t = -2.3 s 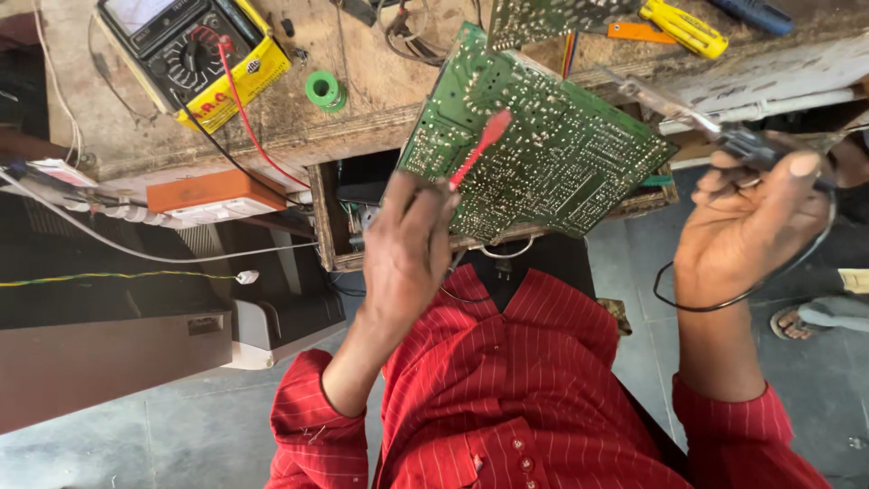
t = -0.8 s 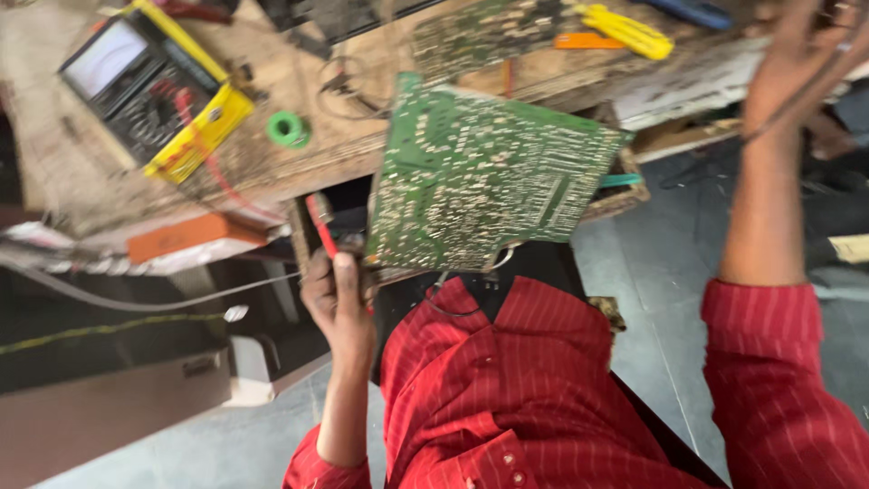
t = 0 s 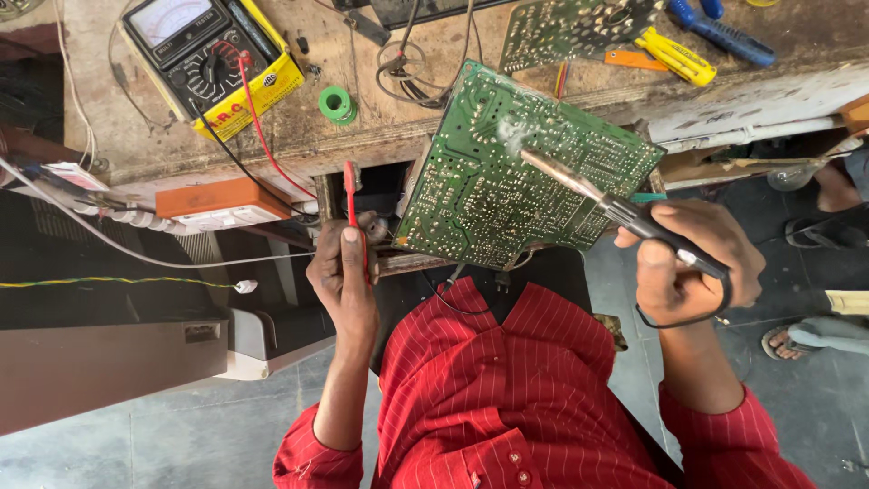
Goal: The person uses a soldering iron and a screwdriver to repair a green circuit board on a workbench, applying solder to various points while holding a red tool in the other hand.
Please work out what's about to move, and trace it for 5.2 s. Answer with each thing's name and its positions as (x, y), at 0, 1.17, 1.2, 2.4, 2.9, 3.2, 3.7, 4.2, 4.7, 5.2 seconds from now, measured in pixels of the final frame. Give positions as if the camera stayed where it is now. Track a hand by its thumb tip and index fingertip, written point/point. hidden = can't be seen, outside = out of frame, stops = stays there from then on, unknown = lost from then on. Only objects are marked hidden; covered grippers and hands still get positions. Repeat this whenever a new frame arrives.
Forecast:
red toothbrush: (353, 220) (453, 159) (459, 168) (384, 177) (382, 180) (383, 179) (386, 180) (385, 174) (374, 176) (375, 176)
soldering iron with black handle: (607, 202) (587, 218) (593, 219) (638, 165) (630, 167) (624, 174) (615, 183) (743, 153) (812, 126) (815, 125)
left hand: (349, 229)/(371, 223) (447, 190)/(438, 192) (456, 197)/(449, 201) (382, 193)/(369, 199) (383, 192)/(367, 196) (384, 193)/(370, 195) (389, 194)/(374, 195) (387, 192)/(375, 192) (374, 187)/(362, 195) (377, 188)/(362, 197)
right hand: (650, 236)/(666, 203) (635, 265)/(661, 231) (649, 267)/(676, 232) (704, 182)/(686, 171) (688, 193)/(691, 173) (670, 209)/(687, 182) (645, 221)/(675, 188) (807, 172)/(768, 185) (853, 159)/(832, 159) (849, 160)/(834, 151)

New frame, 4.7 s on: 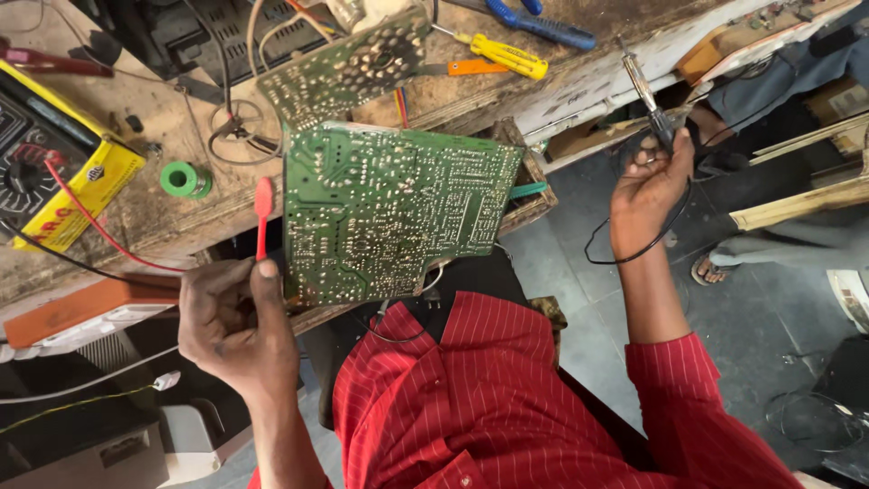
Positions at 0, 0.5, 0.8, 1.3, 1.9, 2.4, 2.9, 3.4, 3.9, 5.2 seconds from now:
red toothbrush: (261, 251) (262, 251) (259, 253) (270, 245) (304, 248) (308, 241) (310, 240) (311, 236) (317, 234) (321, 215)
soldering iron with black handle: (654, 114) (653, 114) (651, 109) (682, 116) (497, 216) (480, 221) (487, 198) (488, 199) (493, 202) (484, 206)
left hand: (262, 262)/(253, 273) (265, 263)/(254, 275) (263, 263)/(252, 276) (265, 261)/(251, 266) (303, 263)/(289, 255) (310, 255)/(295, 245) (313, 253)/(299, 244) (313, 251)/(299, 244) (318, 248)/(304, 241) (323, 237)/(312, 236)
right hand: (692, 135)/(677, 138) (686, 137)/(674, 132) (677, 140)/(677, 119) (708, 150)/(706, 138) (534, 242)/(540, 218) (504, 249)/(518, 222) (517, 222)/(527, 198) (509, 219)/(518, 189) (530, 206)/(525, 200) (526, 218)/(522, 207)

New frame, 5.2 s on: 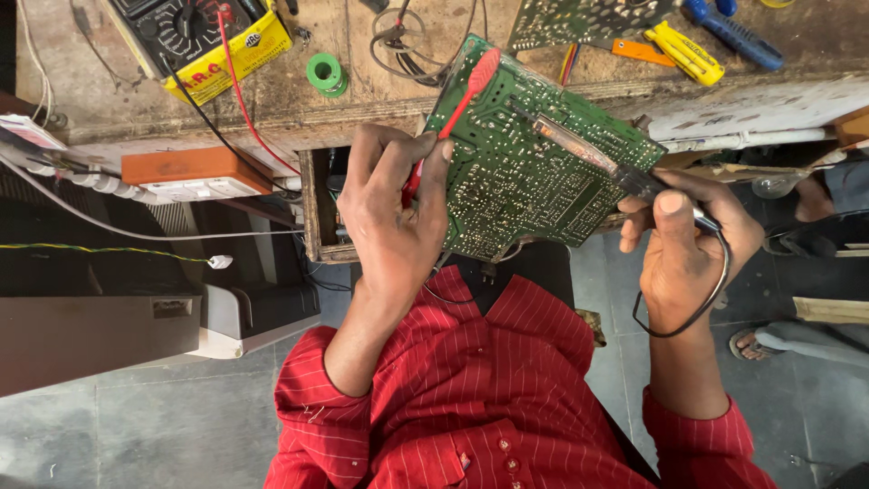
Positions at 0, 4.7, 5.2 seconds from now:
red toothbrush: (449, 125) (373, 162) (383, 168)
left hand: (441, 151)/(433, 146) (373, 196)/(382, 189) (382, 200)/(392, 194)

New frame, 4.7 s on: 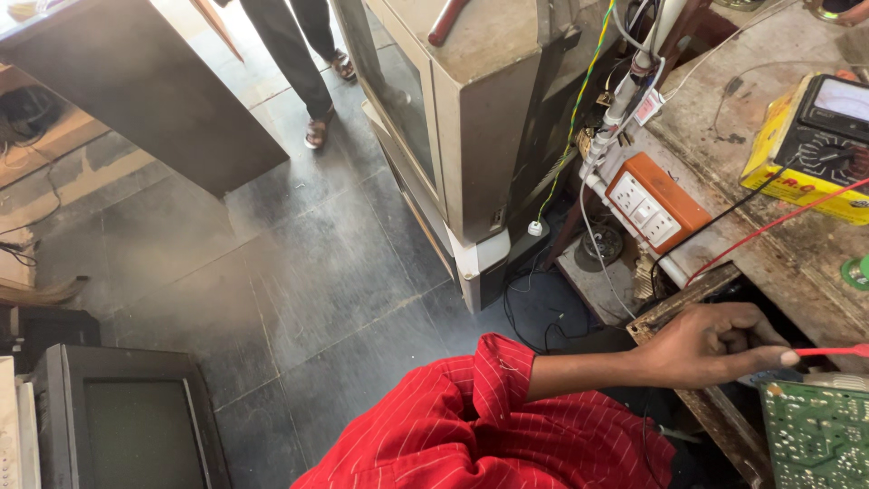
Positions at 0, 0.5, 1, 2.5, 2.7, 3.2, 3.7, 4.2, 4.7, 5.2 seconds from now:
red toothbrush: (815, 352) (813, 364) (713, 272) (792, 352) (788, 352) (792, 354) stops
left hand: (781, 363)/(768, 364) (783, 373)/(769, 375) (684, 290)/(687, 272) (774, 356)/(764, 352) (772, 354)/(763, 351) (774, 358)/(765, 356) stops

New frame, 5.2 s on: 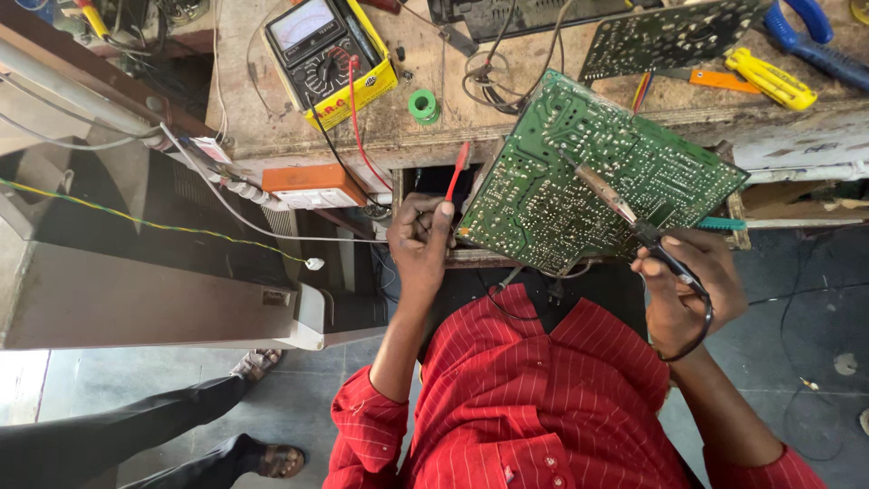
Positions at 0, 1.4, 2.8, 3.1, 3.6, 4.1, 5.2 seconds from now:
red toothbrush: (449, 192) (484, 172) (497, 202) (399, 176) (419, 176) (434, 181) (437, 182)
soldering iron with black handle: (638, 225) (643, 216) (763, 210) outside outside outside (637, 219)
left hand: (446, 208)/(445, 209) (476, 185)/(468, 182) (486, 213)/(471, 221) (405, 188)/(399, 200) (417, 186)/(411, 194) (429, 190)/(427, 198) (433, 192)/(433, 200)
right hand: (650, 261)/(668, 240) (677, 251)/(671, 225) (830, 238)/(798, 238) outside outside outside (657, 256)/(680, 234)

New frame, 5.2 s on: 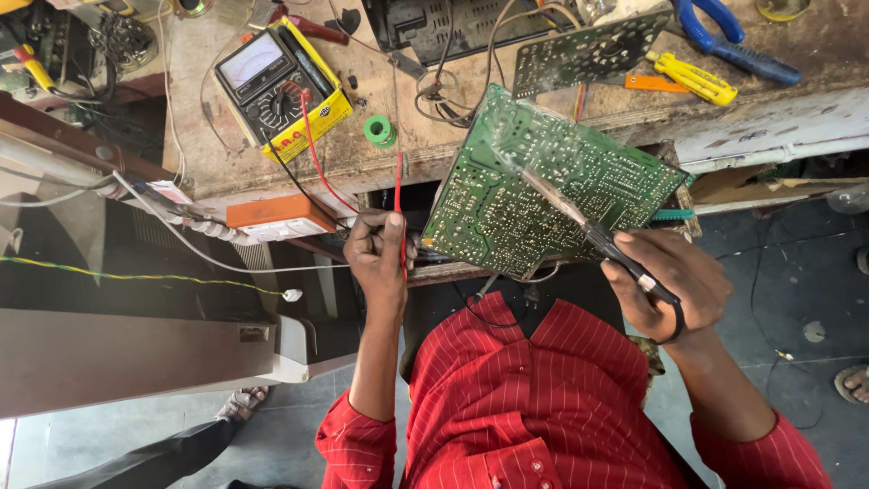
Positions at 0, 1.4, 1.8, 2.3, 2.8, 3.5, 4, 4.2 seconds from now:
red toothbrush: (398, 206) (395, 190) (398, 200) (401, 201) (401, 201) (394, 197) (414, 196) (412, 189)
soldering iron with black handle: (588, 227) (644, 213) (631, 199) (625, 198) (622, 198) (610, 182) (614, 168) (617, 166)
left hand: (394, 216)/(396, 224) (400, 203)/(396, 213) (396, 212)/(397, 220) (399, 214)/(397, 220) (400, 216)/(397, 219) (393, 210)/(390, 215) (413, 210)/(404, 211) (411, 204)/(402, 203)
right hand: (611, 261)/(628, 238) (684, 244)/(686, 218) (681, 220)/(675, 208) (679, 210)/(670, 207) (674, 212)/(668, 204) (655, 191)/(650, 183) (666, 170)/(654, 169) (669, 168)/(657, 168)

